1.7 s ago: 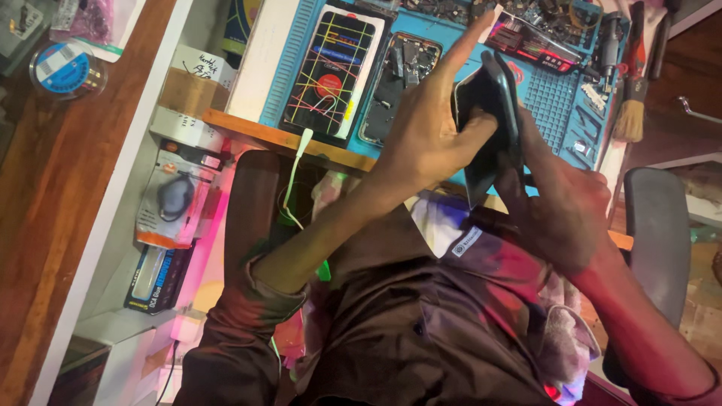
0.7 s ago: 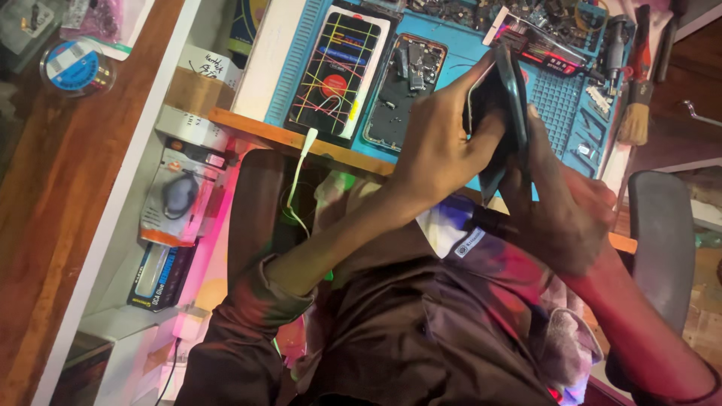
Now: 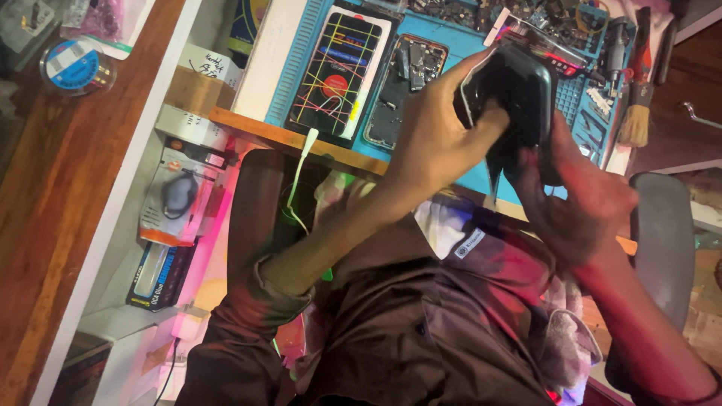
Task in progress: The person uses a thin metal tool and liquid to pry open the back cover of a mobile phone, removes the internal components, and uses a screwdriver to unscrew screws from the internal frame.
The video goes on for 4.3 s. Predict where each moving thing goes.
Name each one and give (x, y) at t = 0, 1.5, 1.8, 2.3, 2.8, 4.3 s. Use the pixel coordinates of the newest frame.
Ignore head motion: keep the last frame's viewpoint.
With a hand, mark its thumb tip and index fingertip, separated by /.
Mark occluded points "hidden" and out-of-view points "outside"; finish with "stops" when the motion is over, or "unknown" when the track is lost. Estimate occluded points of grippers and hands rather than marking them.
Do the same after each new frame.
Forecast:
smartphone body with exposed internals: (526, 107) (552, 119) (561, 117) (565, 114) (564, 139) (657, 133)
grey phone back cover: (479, 118) (487, 125) (490, 125) (493, 118) (504, 138) (540, 95)
left hand: (500, 111)/(490, 54) (491, 140)/(495, 98) (486, 140)/(496, 85) (489, 115)/(486, 85) (507, 113)/(492, 113) (503, 87)/(484, 6)
right hand: (528, 152)/(556, 111) (562, 140)/(586, 85) (576, 136)/(590, 88) (583, 137)/(598, 83) (568, 124)/(562, 100) (660, 158)/(677, 79)

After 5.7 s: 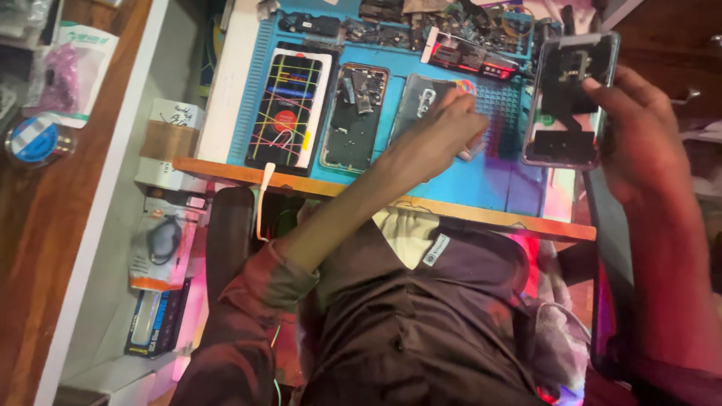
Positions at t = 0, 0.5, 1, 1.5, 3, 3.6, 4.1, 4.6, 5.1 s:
smartphone body with exposed internals: (570, 101) (533, 119) (496, 140) (479, 148) (479, 148) (494, 143) (488, 136) (479, 138) (479, 134)
grey phone back cover: (420, 116) (420, 116) (420, 116) (425, 136) (427, 145) stops
grey precision screwdriver: hidden (546, 48) (546, 48) (546, 48) (550, 68) (570, 98) (562, 110) (553, 115) (550, 119)
small thin metal pry tool: (468, 149) (463, 103) (426, 71) (396, 45) stops
left hand: (459, 143)/(468, 141) (470, 100)/(491, 76) (417, 51)/(414, 32) (442, 131)/(434, 80) (450, 96)/(471, 79) (489, 91)/(489, 79) (468, 85)/(483, 78) (459, 87)/(474, 78) (452, 83)/(470, 76)
right hand: (598, 92)/(587, 75) (542, 125)/(547, 93) (503, 153)/(527, 112) (579, 106)/(588, 98) (532, 92)/(532, 73) (513, 136)/(549, 109) (539, 124)/(544, 129) (508, 154)/(543, 142) (520, 125)/(536, 131)

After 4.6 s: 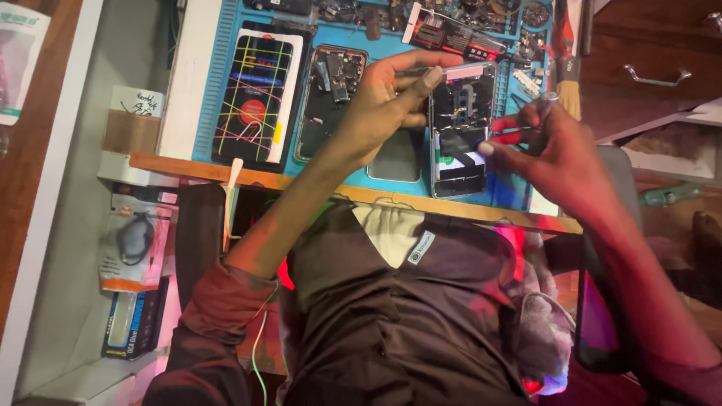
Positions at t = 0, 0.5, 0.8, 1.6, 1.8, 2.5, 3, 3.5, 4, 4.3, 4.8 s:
smartphone body with exposed internals: (463, 130) (462, 127) (458, 121) (427, 199) (423, 203) (413, 200) (377, 194) (364, 184) (327, 190) (360, 225) (397, 247)
grey precision screwdriver: (541, 113) (541, 115) (536, 118) (569, 190) (570, 199) (598, 191) (481, 65) (463, 79) (447, 91) (541, 88) (553, 143)
left hand: (438, 73)/(457, 61) (431, 68)/(452, 59) (440, 62)/(452, 44) (451, 198)/(462, 101) (439, 209)/(465, 104) (443, 207)/(453, 124) (390, 195)/(406, 104) (375, 184)/(387, 83) (334, 170)/(333, 71) (377, 225)/(398, 85) (415, 267)/(439, 121)
right hand: (494, 146)/(533, 134) (508, 114)/(525, 120) (491, 134)/(528, 119) (492, 210)/(558, 192) (492, 223)/(551, 199) (501, 206)/(566, 212) (468, 86)/(478, 91) (406, 113)/(412, 98) (436, 116)/(448, 95) (501, 109)/(524, 37) (519, 162)/(560, 95)

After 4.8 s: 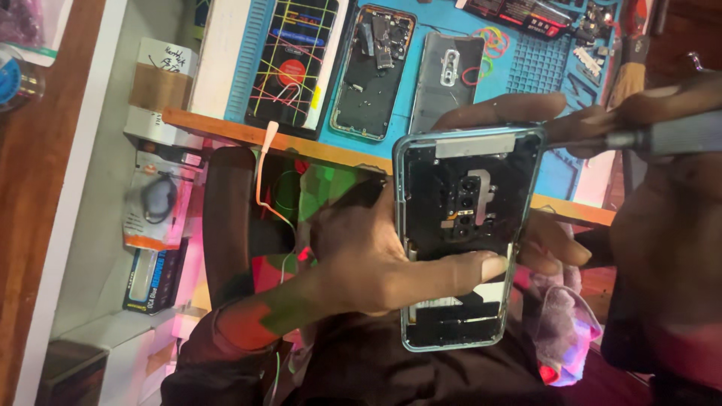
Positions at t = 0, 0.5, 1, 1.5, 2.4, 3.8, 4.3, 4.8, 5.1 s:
smartphone body with exposed internals: (463, 237) (466, 235) (452, 186) (439, 164) (438, 165) (431, 168) stops
grey precision screwdriver: (666, 138) (661, 151) (561, 100) (531, 84) (521, 85) (506, 84) (504, 92) stops
left hand: (498, 263)/(537, 100) (499, 259)/(535, 106) (491, 204)/(493, 97) (467, 180)/(468, 85) (472, 175)/(472, 84) (462, 177)/(464, 87) (465, 179)/(466, 94) (463, 179)/(459, 92) (462, 177)/(458, 89)
right hand: (598, 156)/(659, 83) (587, 164)/(656, 96) (522, 112)/(611, 41) (512, 84)/(565, 34) (513, 87)/(543, 43) (548, 89)/(560, 1) (532, 93)/(550, 19) (539, 84)/(548, 13) (551, 91)/(553, 22)

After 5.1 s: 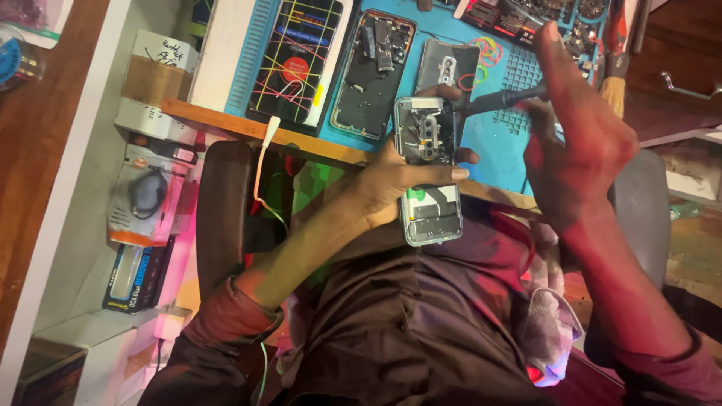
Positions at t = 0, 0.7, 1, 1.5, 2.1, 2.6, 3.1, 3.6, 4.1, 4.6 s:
smartphone body with exposed internals: (429, 170) (432, 172) (433, 172) (430, 172) (379, 132) (389, 137) (409, 145) stops
grey precision screwdriver: (502, 100) (509, 98) (508, 98) (524, 83) (510, 74) (540, 60) (524, 94) (520, 95) (485, 128) (484, 110)
left hand: (462, 181)/(459, 99) (464, 180)/(464, 96) (460, 161)/(466, 94) (394, 88)/(464, 85) (333, 69)/(398, 43) (344, 65)/(414, 54) (363, 68)/(444, 63) (369, 73)/(449, 70) (368, 76)/(446, 75) (367, 72)/(445, 69)
right hand: (545, 103)/(552, 40) (558, 108)/(557, 33) (545, 108)/(559, 31) (523, 93)/(593, 14) (519, 72)/(506, 68) (538, 58)/(544, 40) (491, 101)/(587, 29) (488, 105)/(572, 45) (462, 130)/(497, 103) (505, 112)/(504, 79)

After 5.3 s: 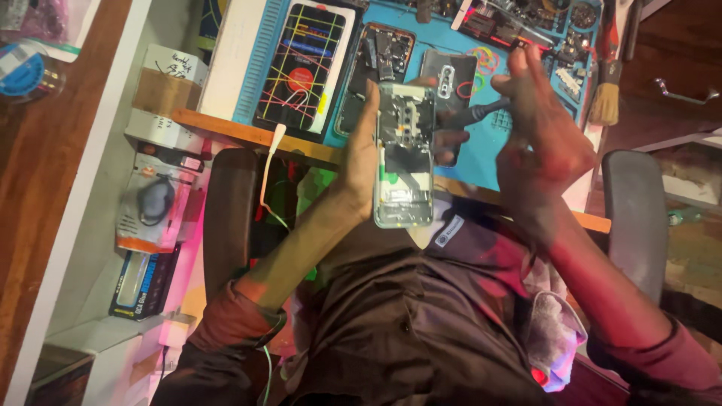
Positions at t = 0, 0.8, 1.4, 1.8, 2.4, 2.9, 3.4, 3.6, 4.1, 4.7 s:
left hand: (364, 83)/(434, 83) (368, 88)/(431, 85) (373, 96)/(435, 96) (364, 92)/(422, 91) (364, 91)/(424, 90) stops
right hand: (516, 98)/(508, 57) (469, 114)/(490, 74) (493, 110)/(504, 72) (482, 117)/(508, 67) (490, 109)/(510, 63) (480, 116)/(509, 63) (478, 124)/(522, 59) (485, 116)/(525, 57) (496, 117)/(521, 62) (493, 118)/(524, 65)

